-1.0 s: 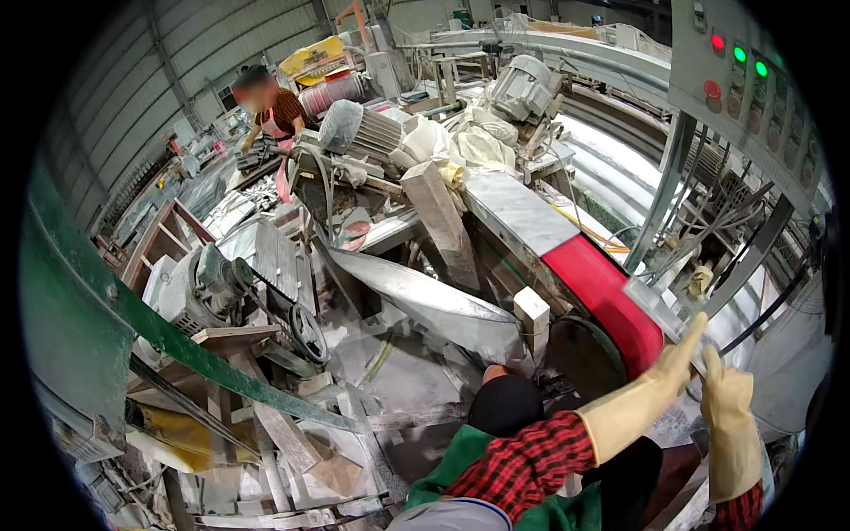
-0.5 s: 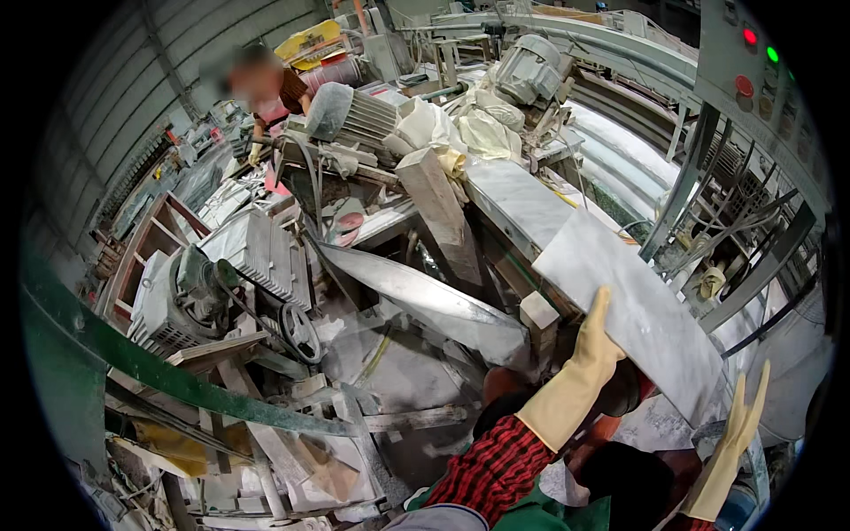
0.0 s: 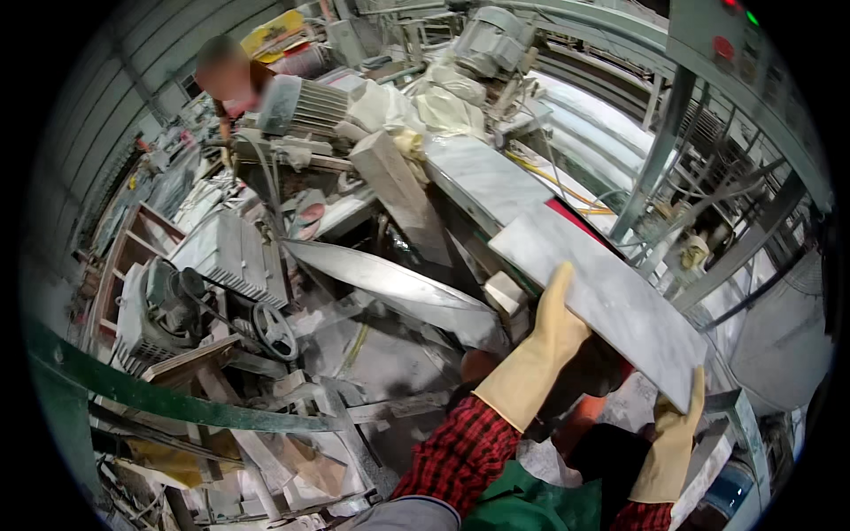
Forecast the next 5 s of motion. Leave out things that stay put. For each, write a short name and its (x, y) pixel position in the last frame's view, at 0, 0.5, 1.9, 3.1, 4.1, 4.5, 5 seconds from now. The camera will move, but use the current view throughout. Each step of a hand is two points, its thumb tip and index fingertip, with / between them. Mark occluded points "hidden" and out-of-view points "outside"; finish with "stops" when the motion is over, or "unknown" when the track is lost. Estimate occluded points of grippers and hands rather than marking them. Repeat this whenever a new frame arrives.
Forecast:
gray-white rectangular marble slab: (604, 296) (639, 300) (598, 282) (570, 296) (569, 259) stops
left hand: (565, 267)/(592, 263) (569, 268)/(594, 258) (529, 267)/(533, 267) (524, 269)/(528, 270) (526, 271)/(531, 272) (526, 270)/(532, 272) (533, 271)/(541, 272)
right hand: (701, 379)/(691, 362) (699, 371)/(691, 365) (657, 343)/(662, 333) (646, 366)/(645, 350) (671, 363)/(663, 346) (696, 364)/(689, 351) (694, 366)/(688, 356)

